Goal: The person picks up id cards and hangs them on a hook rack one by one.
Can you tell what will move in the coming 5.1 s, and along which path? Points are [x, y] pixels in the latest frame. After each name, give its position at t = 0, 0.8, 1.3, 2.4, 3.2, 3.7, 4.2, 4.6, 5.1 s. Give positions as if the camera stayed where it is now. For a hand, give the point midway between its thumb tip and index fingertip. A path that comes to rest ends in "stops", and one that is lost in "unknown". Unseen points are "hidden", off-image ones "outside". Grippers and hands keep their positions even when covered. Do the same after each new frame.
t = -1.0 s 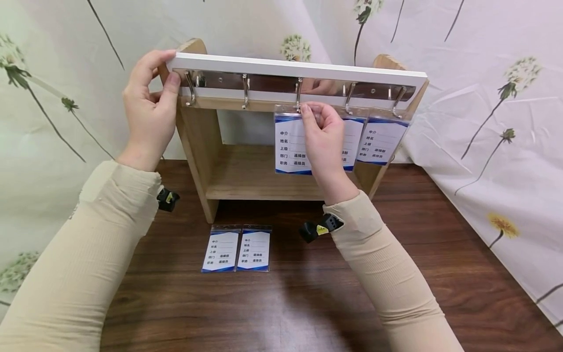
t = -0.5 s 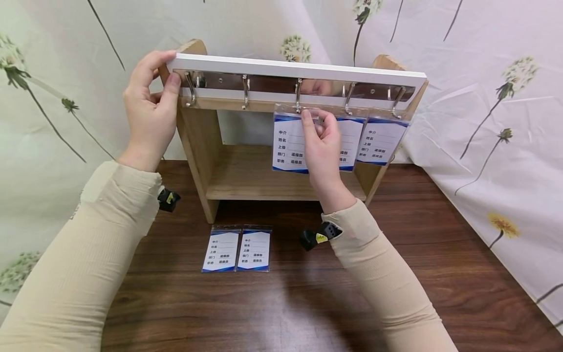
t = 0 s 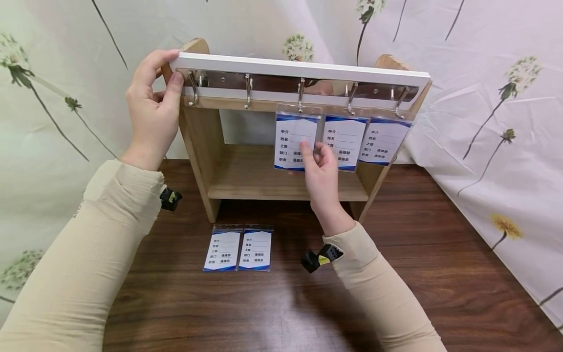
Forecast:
right hand: [291, 144] [280, 183] [266, 204] [256, 233] [254, 238] [253, 242] stops

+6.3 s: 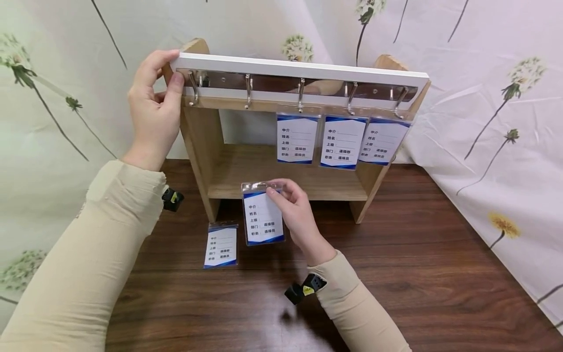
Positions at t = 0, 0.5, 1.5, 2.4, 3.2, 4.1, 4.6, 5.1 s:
blue and white ID card: [263, 215] [260, 182] [248, 140] [251, 142] [252, 139] [248, 138] stops
right hand: [256, 188] [254, 156] [241, 106] [237, 104] [243, 102] [242, 119] [247, 149] [250, 163]

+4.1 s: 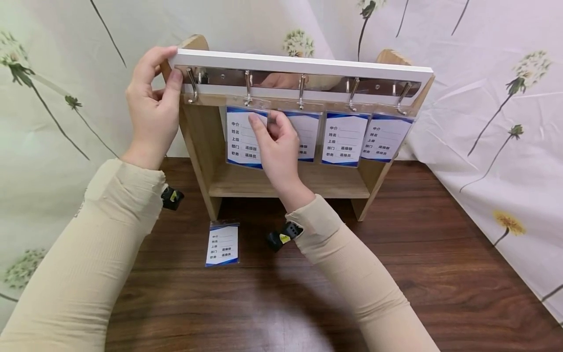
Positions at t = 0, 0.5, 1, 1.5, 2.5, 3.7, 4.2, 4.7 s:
right hand: [242, 116] [247, 147] [251, 161] [240, 179] [219, 212] [218, 229] [217, 234] [220, 235]

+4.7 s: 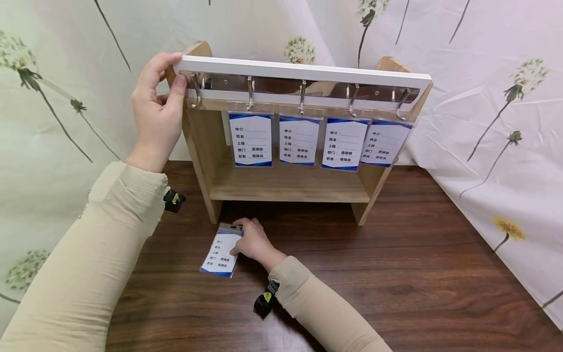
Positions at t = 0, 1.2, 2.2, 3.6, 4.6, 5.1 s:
blue and white ID card: [222, 251] [227, 217] [210, 167] [204, 143] [203, 137] [202, 136]
right hand: [221, 237] [220, 194] [200, 138] [186, 101] [193, 100] [193, 102]

